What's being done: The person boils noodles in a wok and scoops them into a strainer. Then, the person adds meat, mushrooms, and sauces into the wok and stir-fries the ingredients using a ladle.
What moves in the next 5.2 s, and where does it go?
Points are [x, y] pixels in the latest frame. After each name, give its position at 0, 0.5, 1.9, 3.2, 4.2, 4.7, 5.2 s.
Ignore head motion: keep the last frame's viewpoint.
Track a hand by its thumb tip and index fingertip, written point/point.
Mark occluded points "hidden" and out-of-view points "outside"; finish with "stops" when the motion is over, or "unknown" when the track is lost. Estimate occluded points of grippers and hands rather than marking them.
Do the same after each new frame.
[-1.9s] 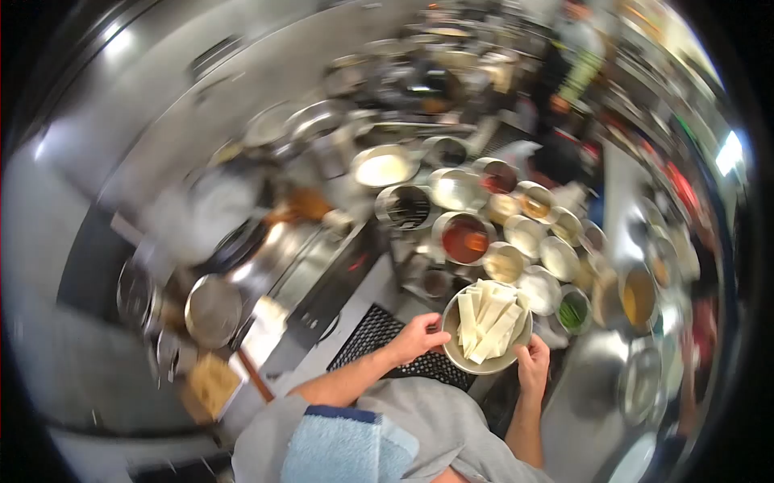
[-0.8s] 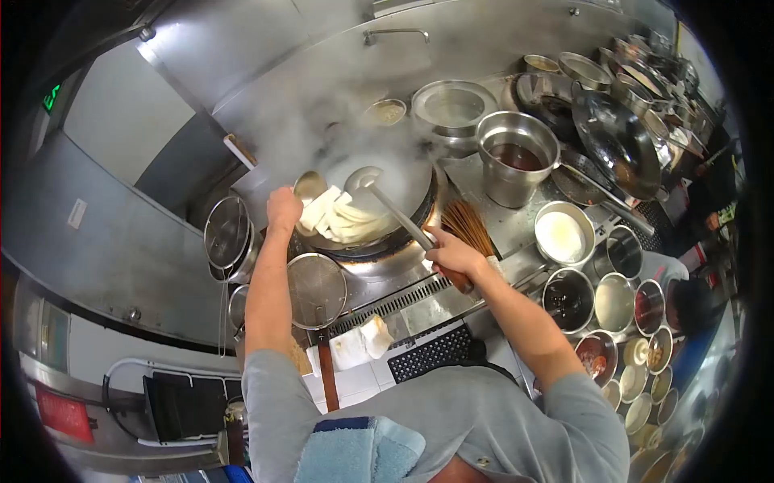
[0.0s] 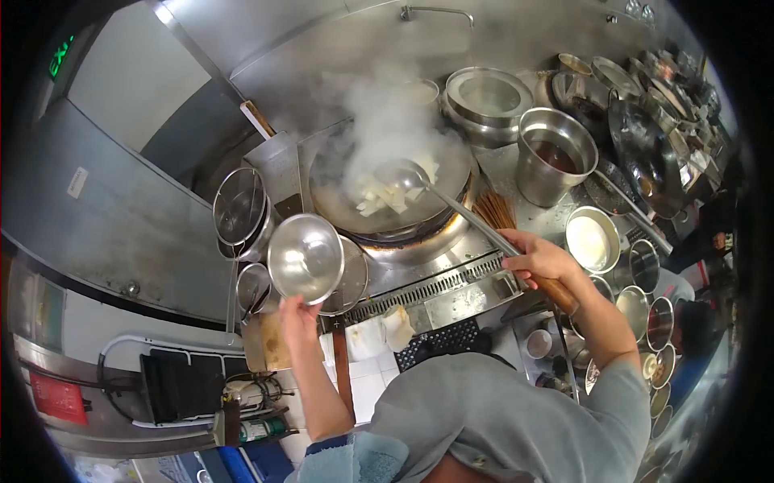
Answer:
small steel bowl: [305, 257] [301, 283] [389, 260] outside outside stops
long steel ladle with wooden handle: [479, 223] [423, 207] [442, 208] [446, 224] stops
left hand: [299, 294]/[295, 284] [293, 314]/[292, 306] [365, 286]/[364, 269] outside [412, 414]/[411, 408] [426, 417]/[424, 411] [429, 417]/[428, 411]
right hand: [505, 269]/[488, 242] [429, 240]/[427, 218] [456, 245]/[459, 228] outside outside stops

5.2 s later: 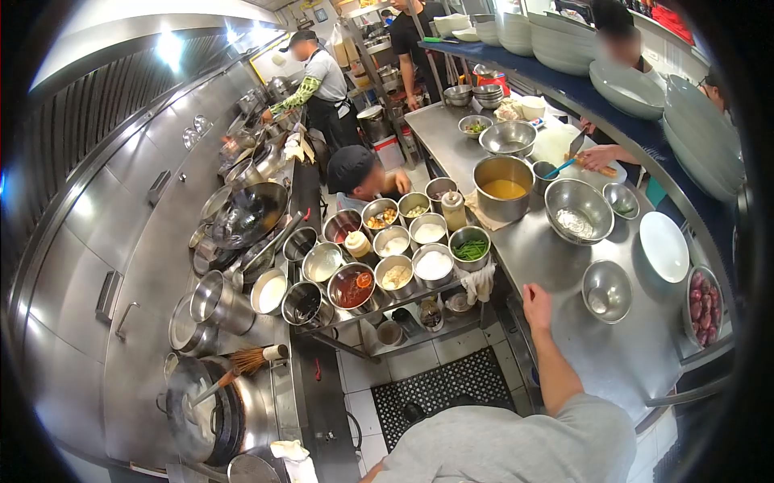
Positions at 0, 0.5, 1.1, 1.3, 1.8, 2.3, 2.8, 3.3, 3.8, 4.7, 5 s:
left hand: [389, 432]/[387, 433] [391, 430]/[388, 431] [392, 441]/[390, 442] [392, 445]/[390, 445] [394, 451]/[392, 452] [398, 458]/[397, 459] [393, 461]/[391, 462] [392, 456]/[390, 457] [395, 429]/[392, 430] [393, 458]/[390, 458] [395, 437]/[391, 437]

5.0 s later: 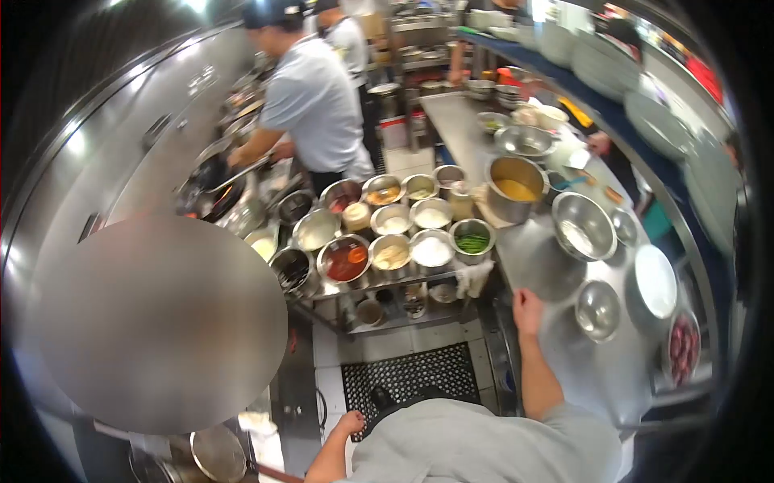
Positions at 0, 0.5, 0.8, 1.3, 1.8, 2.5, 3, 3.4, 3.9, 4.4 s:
left hand: [365, 422]/[361, 421] [425, 464]/[483, 445] outside outside outside outside [468, 443]/[465, 419] [374, 396]/[367, 394] [362, 430]/[357, 433] [368, 421]/[362, 424]

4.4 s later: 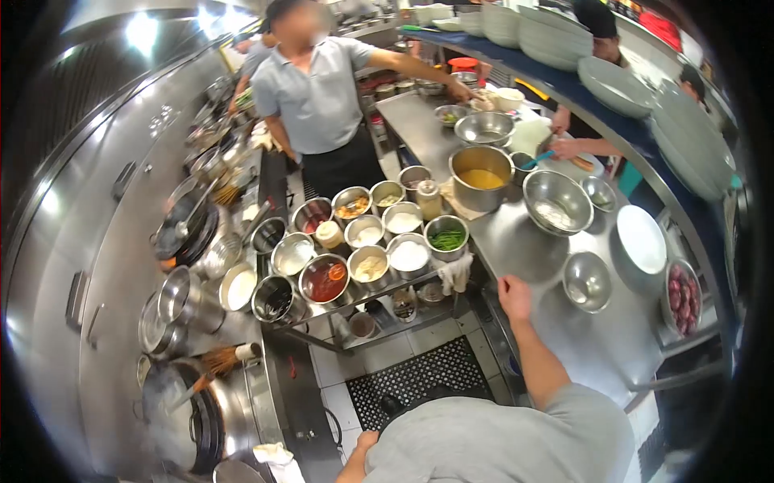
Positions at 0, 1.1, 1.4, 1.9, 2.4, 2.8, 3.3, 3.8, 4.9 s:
left hand: [381, 431]/[376, 435] [401, 419]/[397, 426] [400, 415]/[397, 425] [396, 422]/[395, 429] [393, 418]/[396, 426] [395, 420]/[396, 426] [397, 419]/[395, 423] [398, 419]/[397, 424] [392, 424]/[386, 428]

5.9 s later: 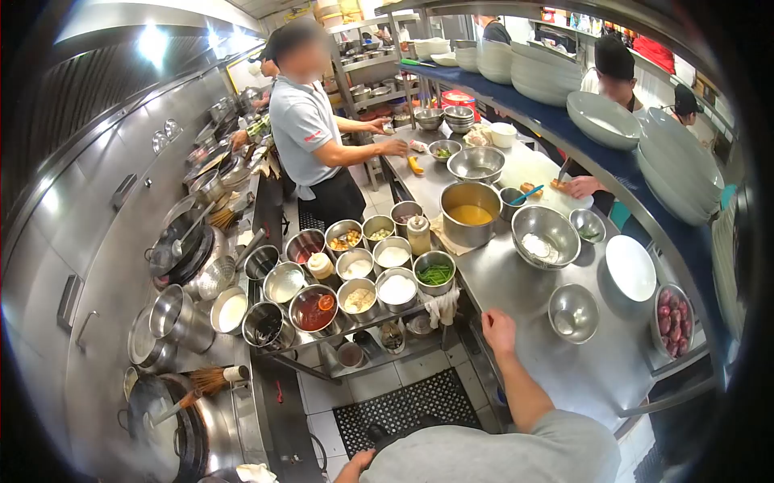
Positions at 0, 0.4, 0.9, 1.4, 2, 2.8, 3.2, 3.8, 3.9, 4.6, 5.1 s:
left hand: [376, 448]/[369, 453] [377, 448]/[371, 452] [374, 445]/[369, 451] [363, 443]/[362, 445] [383, 445]/[367, 446] [395, 443]/[380, 449] [390, 444]/[378, 447] [366, 448]/[367, 452] [357, 452]/[357, 459] [308, 450]/[313, 449] [362, 473]/[369, 473]
right hand: [486, 314]/[489, 318] [485, 315]/[489, 319] [484, 321]/[488, 326] [474, 316]/[480, 320] [462, 312]/[468, 316] [469, 312]/[474, 316] [470, 313]/[475, 317] [470, 315]/[476, 320] [461, 319]/[466, 324] [168, 370]/[159, 356] [169, 417]/[158, 406]

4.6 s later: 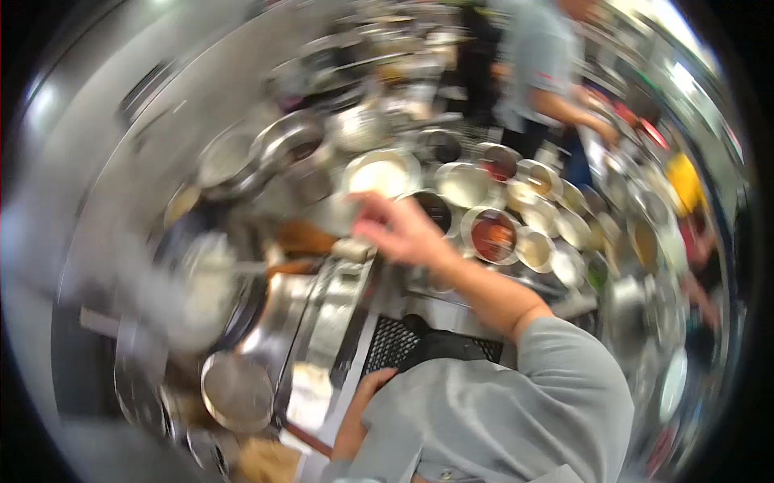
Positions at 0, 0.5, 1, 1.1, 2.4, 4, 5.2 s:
long steel ladle with wooden handle: [260, 268] [247, 269] [241, 249] [249, 250] [258, 250] [253, 256] [275, 281]
folded white cloth: [312, 379] [312, 379] [312, 379] [312, 379] [316, 370] [293, 406] [251, 347]
left hand: [402, 376]/[403, 375] [411, 412]/[413, 414] [410, 409]/[413, 410] [404, 406]/[407, 407] [310, 370]/[298, 379] [273, 410]/[277, 390] [262, 335]/[247, 331]
right hand: [360, 231]/[351, 202] [264, 279]/[248, 254] [264, 271]/[248, 260] [255, 277]/[240, 267] [261, 286]/[252, 270] [243, 283]/[237, 275] [302, 294]/[287, 266]

